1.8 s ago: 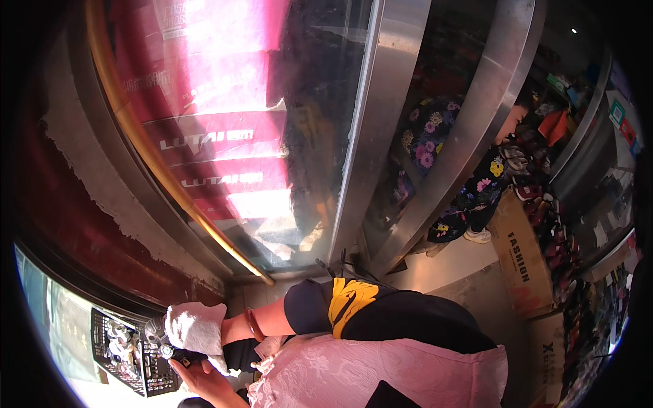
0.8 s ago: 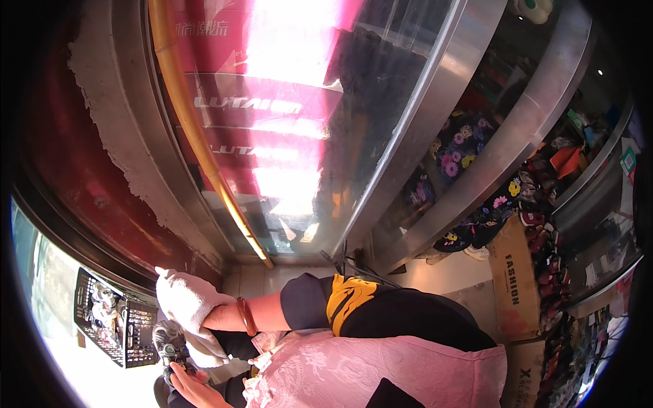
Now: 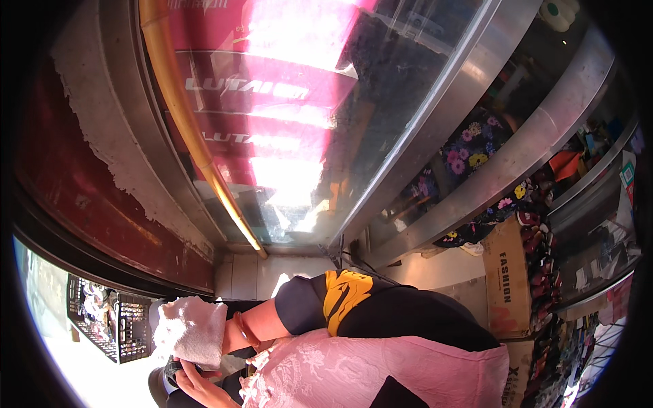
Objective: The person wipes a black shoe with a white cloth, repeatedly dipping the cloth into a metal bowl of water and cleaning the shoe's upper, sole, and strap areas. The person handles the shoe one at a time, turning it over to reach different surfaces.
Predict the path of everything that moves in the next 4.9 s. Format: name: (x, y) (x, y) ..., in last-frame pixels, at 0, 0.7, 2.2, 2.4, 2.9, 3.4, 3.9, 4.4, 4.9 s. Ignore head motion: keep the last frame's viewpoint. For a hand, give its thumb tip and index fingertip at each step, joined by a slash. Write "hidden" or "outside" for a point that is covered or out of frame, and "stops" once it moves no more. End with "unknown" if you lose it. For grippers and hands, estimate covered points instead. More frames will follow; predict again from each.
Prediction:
black child's sandal: (175, 367) (185, 353) (194, 390) (193, 389) (196, 388) (207, 388) (214, 389) (207, 386) (196, 384)
white cloth: (192, 330) (193, 301) (200, 362) (200, 355) (204, 358) (220, 354) (204, 361) (208, 352) (195, 355)
left hand: (195, 364)/(185, 354) (170, 372)/(173, 365) (221, 379)/(218, 381) (223, 379)/(219, 384) (225, 381)/(223, 386) (218, 395)/(217, 390) (206, 395)/(218, 389) (199, 387)/(203, 384) (214, 382)/(207, 384)
right hand: (185, 351)/(180, 341) (175, 299)/(180, 296) (207, 380)/(185, 387) (216, 378)/(186, 377) (208, 380)/(190, 383) (220, 369)/(197, 377) (211, 381)/(192, 383) (204, 372)/(190, 368) (197, 368)/(171, 377)

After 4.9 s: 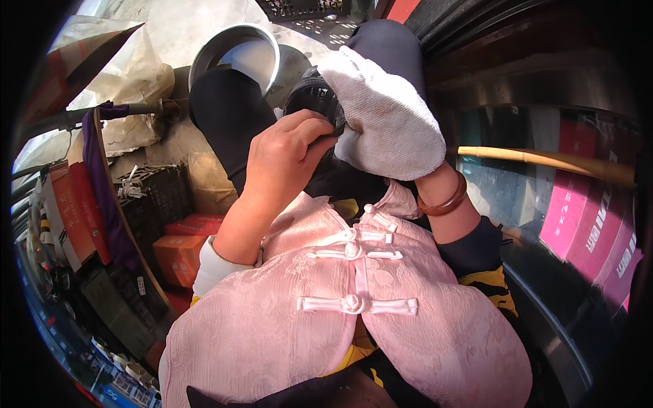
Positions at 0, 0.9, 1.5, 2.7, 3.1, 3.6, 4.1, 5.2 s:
black child's sandal: (314, 112) (315, 161) (296, 130) (313, 126) (305, 107) (360, 113) (370, 63) (392, 140)
white cloth: (386, 117) (374, 139) (374, 139) (396, 118) (373, 133) (433, 115) (432, 139) (476, 113)
left hand: (332, 142)/(324, 132) (307, 151)/(310, 144) (313, 163)/(321, 158) (321, 163)/(323, 161) (307, 149)/(312, 146) (348, 79)/(349, 30) (363, 125)/(341, 34) (388, 92)/(403, 87)
right hand: (353, 115)/(327, 73) (329, 143)/(323, 120) (327, 158)/(318, 135) (356, 131)/(354, 110) (322, 142)/(318, 117) (412, 101)/(420, 97) (420, 112)/(429, 111) (402, 110)/(425, 65)

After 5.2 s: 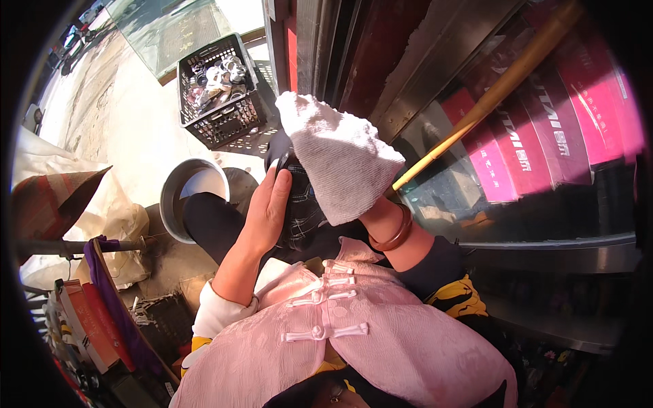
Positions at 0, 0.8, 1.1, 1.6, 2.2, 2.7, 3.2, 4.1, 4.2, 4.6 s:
black child's sandal: (301, 204) (296, 189) (301, 215) (303, 221) (288, 223) (304, 225) (311, 235) (301, 222) (288, 220) (277, 224)
white cloth: (339, 155) (363, 169) (365, 194) (363, 194) (352, 190) (367, 198) (337, 172) (327, 171) (332, 168) (321, 181)
left hand: (279, 177)/(294, 168) (281, 156)/(307, 160) (288, 180)/(297, 160) (288, 179)/(315, 182) (275, 178)/(301, 181) (276, 184)/(318, 190) (282, 188)/(307, 193) (269, 188)/(307, 195) (259, 186)/(310, 187) (248, 191)/(300, 196)
right hand: (295, 183)/(293, 149) (344, 156)/(347, 155) (345, 178)/(348, 176) (341, 157)/(334, 163) (316, 171)/(330, 171) (327, 199)/(316, 173) (319, 205)/(300, 157) (301, 193)/(285, 169) (302, 185)/(293, 154) (293, 199)/(278, 165)

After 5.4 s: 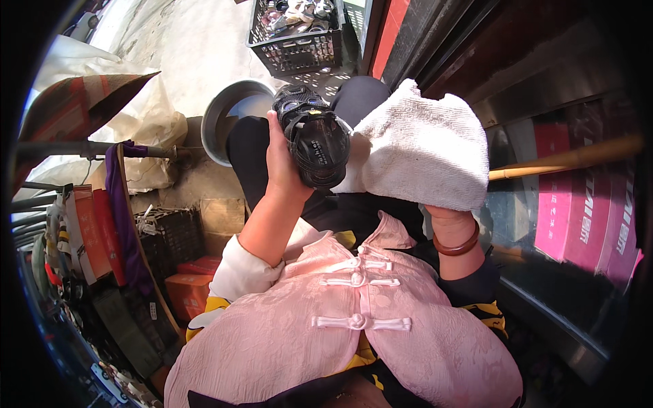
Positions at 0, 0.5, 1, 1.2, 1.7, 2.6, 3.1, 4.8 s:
black child's sandal: (311, 138) (302, 120) (288, 134) (276, 131) (273, 120) (248, 132) (240, 128) (238, 126)
white cloth: (420, 148) (362, 214) (346, 207) (334, 218) (312, 192) (378, 155) (294, 192) (385, 153)
left hand: (267, 113)/(312, 104) (248, 110)/(294, 97) (245, 139)/(291, 122) (232, 135)/(276, 113) (230, 128)/(276, 106) (194, 135)/(253, 96) (195, 141)/(267, 100) (188, 128)/(244, 90)
right hand: (399, 143)/(400, 116) (328, 201)/(319, 165) (322, 213)/(303, 167) (326, 219)/(307, 176) (306, 176)/(287, 139) (369, 161)/(367, 128) (308, 195)/(283, 148) (410, 155)/(382, 133)

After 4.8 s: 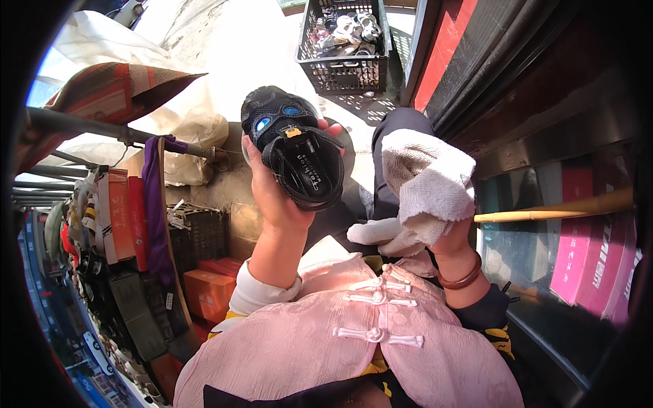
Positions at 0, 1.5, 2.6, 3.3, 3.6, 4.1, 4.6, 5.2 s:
black child's sandal: (291, 146) (327, 145) (302, 141) (286, 139) (311, 147) (323, 170) (313, 173) (317, 181)
white cloth: (423, 189) (354, 226) (320, 205) (311, 210) (327, 224) (354, 243) (357, 223) (393, 193)
left hand: (242, 140)/(300, 112) (284, 136)/(341, 127) (270, 141)/(318, 128) (252, 148)/(306, 130) (272, 156)/(326, 141) (243, 159)/(305, 122) (265, 136)/(293, 126) (266, 145)/(287, 134)
right hand: (446, 194)/(422, 169) (349, 224)/(344, 176) (333, 198)/(304, 159) (325, 219)/(309, 175) (335, 195)/(321, 178) (356, 208)/(334, 202) (356, 214)/(346, 192) (407, 179)/(395, 161)

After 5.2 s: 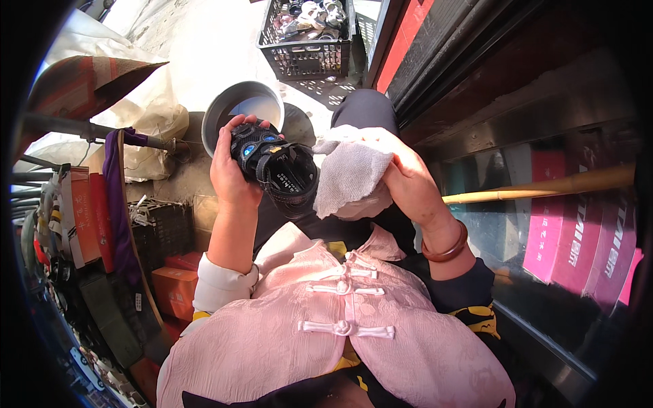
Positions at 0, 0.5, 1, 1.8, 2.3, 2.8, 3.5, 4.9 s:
black child's sandal: (273, 165) (281, 164) (289, 164) (283, 153) (290, 151) (301, 158) (269, 169) (299, 160)
white cloth: (352, 173) (401, 153) (361, 171) (363, 150) (331, 181) (351, 176) (373, 184) (339, 205)
left hand: (221, 130)/(243, 117) (244, 124)/(262, 113) (254, 122)/(273, 116) (246, 119)/(269, 109) (249, 115)/(274, 104) (248, 122)/(281, 110) (166, 154)/(211, 124) (326, 189)/(320, 166)
right hand: (367, 158)/(353, 140) (454, 145)/(433, 122) (376, 161)/(397, 103) (361, 163)/(396, 114) (316, 238)/(306, 189) (321, 229)/(325, 183) (367, 154)/(365, 142) (320, 174)/(326, 184)

